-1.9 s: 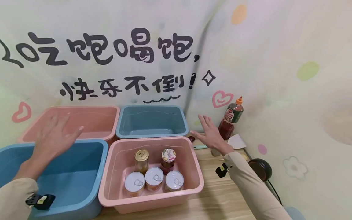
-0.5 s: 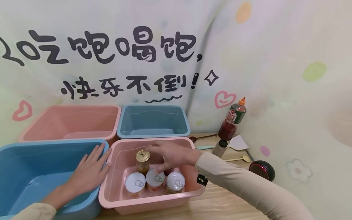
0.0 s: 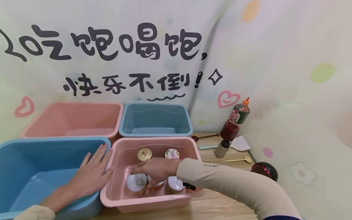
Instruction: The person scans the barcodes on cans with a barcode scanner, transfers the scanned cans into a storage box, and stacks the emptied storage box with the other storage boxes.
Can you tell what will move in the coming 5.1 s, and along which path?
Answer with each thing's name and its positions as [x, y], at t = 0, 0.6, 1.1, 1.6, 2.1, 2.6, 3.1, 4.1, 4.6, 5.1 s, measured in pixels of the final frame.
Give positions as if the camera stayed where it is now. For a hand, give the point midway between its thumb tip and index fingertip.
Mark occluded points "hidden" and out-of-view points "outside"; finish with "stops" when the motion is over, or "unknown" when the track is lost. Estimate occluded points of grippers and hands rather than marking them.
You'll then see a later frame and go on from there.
pull-tab can with yellow label: [137, 185] [135, 186] [135, 187] [134, 187] [138, 183] [162, 166] [188, 157] [239, 164] [247, 170] [244, 166]
right hand: [137, 184] [131, 188] [129, 189] [131, 191] [135, 185] [161, 167] [185, 158] [236, 165] [245, 171] [240, 166]

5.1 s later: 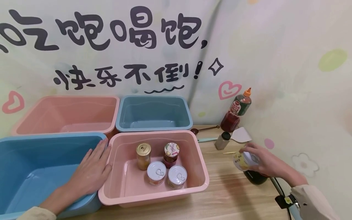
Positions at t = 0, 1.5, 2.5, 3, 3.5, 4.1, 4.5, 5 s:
pull-tab can with yellow label: [246, 161] [173, 113] [147, 120] [141, 122] [139, 123] [139, 125] stops
right hand: [242, 160] [168, 111] [141, 120] [136, 123] [135, 124] [136, 126] [137, 121] [143, 118]

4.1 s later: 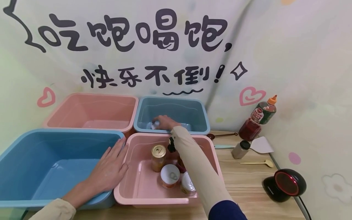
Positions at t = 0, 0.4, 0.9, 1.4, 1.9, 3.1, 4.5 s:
right hand: [152, 126] [154, 121] [161, 120] [164, 134] [169, 159] [168, 183] [163, 183]

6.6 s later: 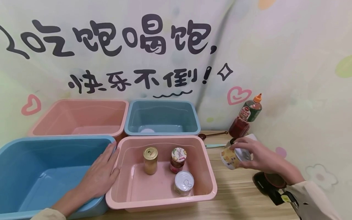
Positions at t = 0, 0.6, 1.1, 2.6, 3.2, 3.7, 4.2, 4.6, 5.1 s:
pull-tab can with orange-yellow label: [235, 156] [254, 171] [259, 176] [182, 117] [167, 125] [162, 127] [161, 128] [161, 132] [161, 132]
right hand: [233, 158] [251, 174] [257, 179] [180, 117] [162, 125] [158, 130] [156, 131] [157, 127] [162, 121]

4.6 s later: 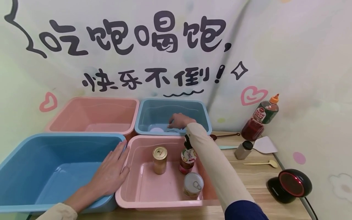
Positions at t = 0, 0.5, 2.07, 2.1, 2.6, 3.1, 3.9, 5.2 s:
right hand: [167, 127] [172, 121] [177, 182] [177, 183] [179, 191] [185, 193] [187, 194] [183, 194]

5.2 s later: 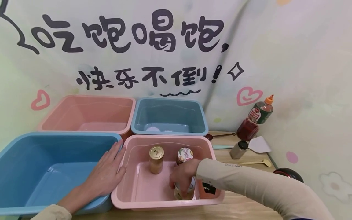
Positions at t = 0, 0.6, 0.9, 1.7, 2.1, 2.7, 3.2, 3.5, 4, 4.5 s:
pull-tab can with green label: [185, 188] [187, 170] [199, 161] [246, 160] [261, 176] [267, 181] [269, 181] [269, 182] [269, 183] [270, 180]
right hand: [180, 194] [183, 171] [196, 162] [244, 168] [259, 179] [266, 183] [265, 184] [266, 184] stops

